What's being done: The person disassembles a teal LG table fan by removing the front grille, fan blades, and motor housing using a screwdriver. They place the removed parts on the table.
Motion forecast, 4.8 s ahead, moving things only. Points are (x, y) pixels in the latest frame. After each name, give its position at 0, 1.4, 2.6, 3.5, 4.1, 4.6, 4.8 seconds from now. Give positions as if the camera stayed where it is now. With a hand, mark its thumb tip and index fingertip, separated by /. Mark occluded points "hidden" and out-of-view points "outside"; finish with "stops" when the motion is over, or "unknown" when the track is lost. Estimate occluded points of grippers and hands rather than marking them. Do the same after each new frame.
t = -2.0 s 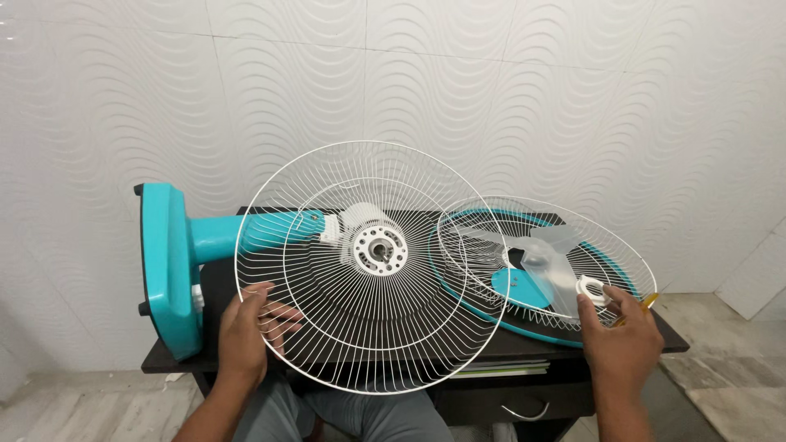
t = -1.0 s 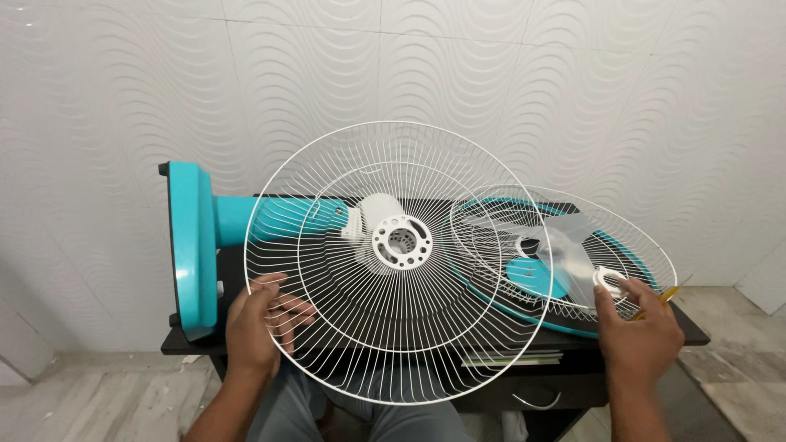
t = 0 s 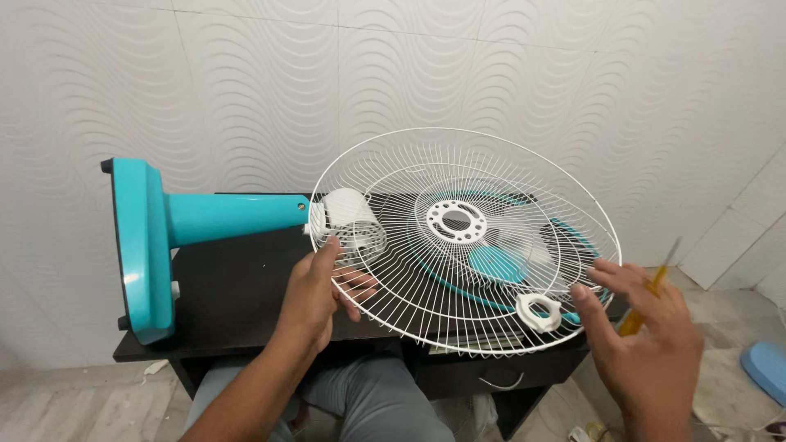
white wire rear grille: (457, 225) (518, 224) stops
teal fan body with white motor: (206, 217) (206, 217) (206, 217) (195, 216) (203, 205) (197, 199) (199, 199)
yellow screwdriver: (651, 290) (567, 272) (539, 264) (376, 256) (359, 253) (354, 246) (354, 247)
white plastic lock nut: (538, 312) (540, 268) stops
left hand: (331, 239)/(357, 252) (320, 257)/(331, 255) (317, 270)/(323, 266) (328, 240)/(302, 226) (311, 218)/(317, 212) (312, 216)/(312, 205) (319, 223)/(317, 212)
right hand: (568, 297)/(589, 277) (537, 290)/(537, 281) (504, 276)/(502, 257) (347, 264)/(356, 281) (335, 270)/(346, 277) (332, 268)/(348, 278) (330, 266)/(346, 277)

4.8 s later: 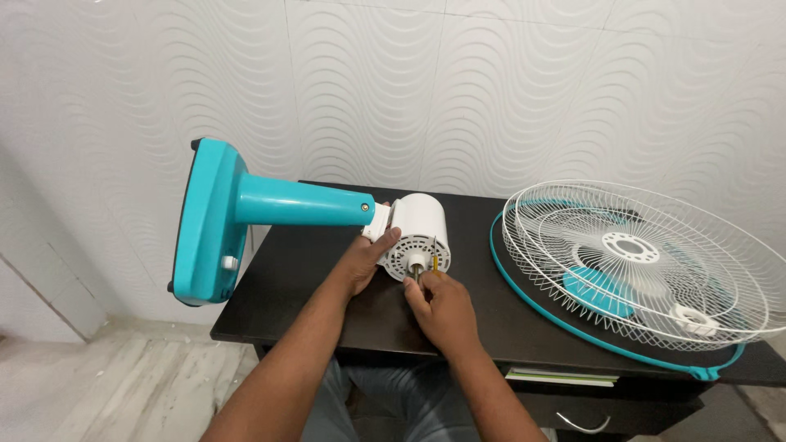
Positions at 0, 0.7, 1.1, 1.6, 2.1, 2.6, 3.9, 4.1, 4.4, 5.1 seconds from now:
white wire rear grille: (631, 249) (631, 249) (646, 251) (640, 253) (641, 252) (614, 255) stops
teal fan body with white motor: (278, 201) (280, 211) (281, 212) (278, 213) (278, 209) (267, 211) (247, 241) (246, 238) (243, 222) (244, 240)
yellow screwdriver: (435, 263) (612, 298) (587, 293) (609, 295) (624, 293) (544, 283) (407, 271) stops
white plastic lock nut: (694, 320) (694, 320) (711, 329) (696, 329) (704, 326) (669, 323) stops
front grille with teal hub and rim: (604, 286) (604, 286) (618, 286) (621, 290) (627, 292) (606, 297) stops
left hand: (397, 230)/(395, 216) (400, 238)/(387, 219) (403, 237)/(390, 220) (401, 239)/(388, 222) (397, 235)/(387, 225) (387, 235)/(391, 221) (352, 221)/(351, 213) (356, 222)/(353, 215) (364, 223)/(357, 214) (352, 221)/(351, 218)
right hand: (406, 281)/(423, 295) (551, 284)/(580, 268) (541, 313)/(576, 261) (561, 315)/(592, 271) (572, 317)/(602, 282) (517, 292)/(519, 258) (412, 278)/(409, 276) (415, 275)/(409, 280) stops

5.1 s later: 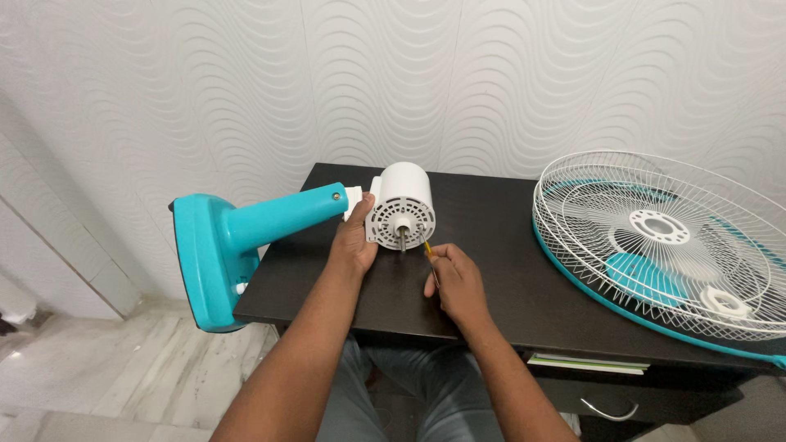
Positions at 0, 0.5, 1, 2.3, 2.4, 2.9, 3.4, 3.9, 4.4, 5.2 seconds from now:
right hand: (439, 257)/(426, 258) (433, 258)/(423, 258) (436, 257)/(421, 255) (431, 257)/(422, 248) (432, 261)/(426, 251) (428, 260)/(432, 241) (438, 254)/(440, 256) (434, 262)/(437, 256) (439, 259)/(442, 252) (430, 255)/(433, 235)

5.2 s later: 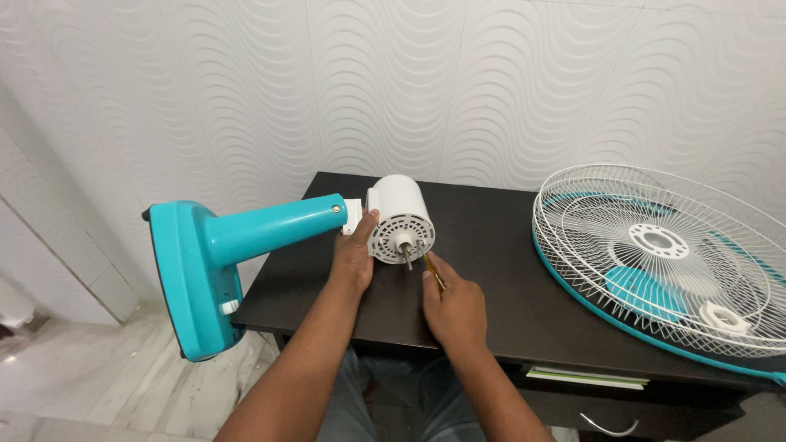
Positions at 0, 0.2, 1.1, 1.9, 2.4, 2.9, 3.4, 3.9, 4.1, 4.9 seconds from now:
right hand: (427, 272)/(430, 251) (430, 276)/(432, 255) (430, 271)/(433, 256) (429, 270)/(439, 268) (427, 264)/(437, 274) (429, 268)/(438, 274) (427, 268)/(437, 272) (425, 270)/(431, 262) (419, 272)/(428, 260) (426, 267)/(432, 265)

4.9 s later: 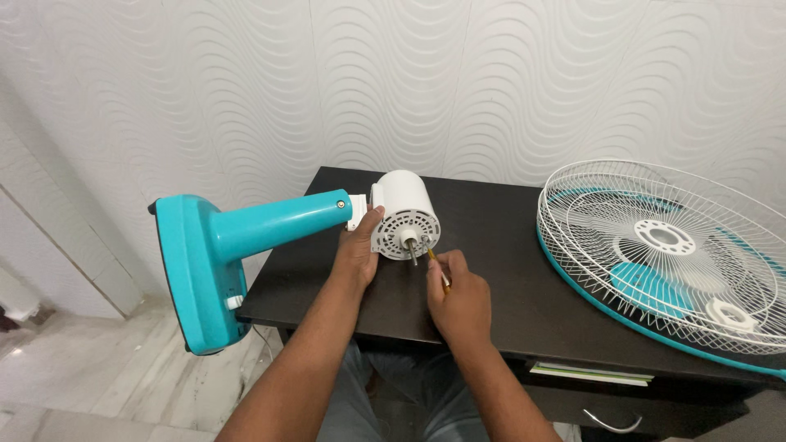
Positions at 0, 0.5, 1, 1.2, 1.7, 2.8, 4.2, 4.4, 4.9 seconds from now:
yellow screwdriver: (438, 268) (439, 265) (439, 267) (438, 271) (442, 277) (440, 217) hidden (451, 214) (440, 213)
right hand: (432, 261)/(438, 259) (436, 261)/(440, 260) (434, 260)/(438, 258) (428, 270)/(425, 260) (431, 263)/(433, 250) (422, 239)/(429, 237) unknown

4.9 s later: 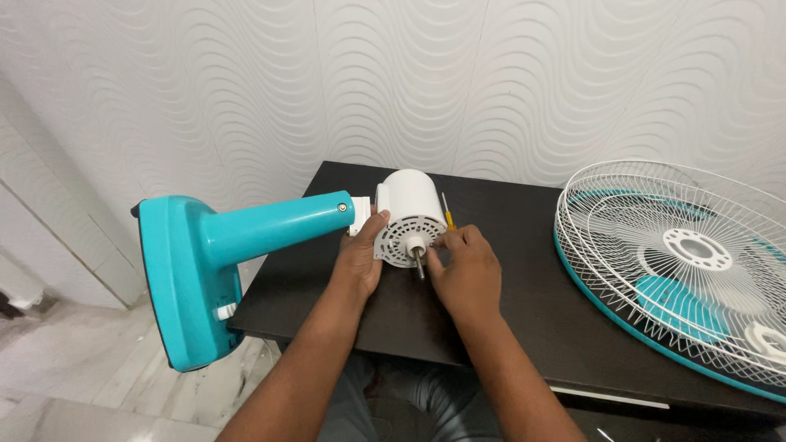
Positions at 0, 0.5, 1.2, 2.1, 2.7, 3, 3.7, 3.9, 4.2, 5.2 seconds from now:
yellow screwdriver: (450, 220) (447, 224) (453, 223) (449, 225) (448, 220) (453, 221) (523, 267) (569, 300) (617, 331) (635, 323)
right hand: (429, 251)/(440, 246) (430, 254)/(438, 246) (428, 252)/(439, 248) (429, 252)/(437, 248) (431, 251)/(439, 246) (432, 250)/(440, 248) (498, 282)/(503, 271) (544, 310)/(551, 301) (583, 346)/(588, 341) (603, 343)/(608, 333)

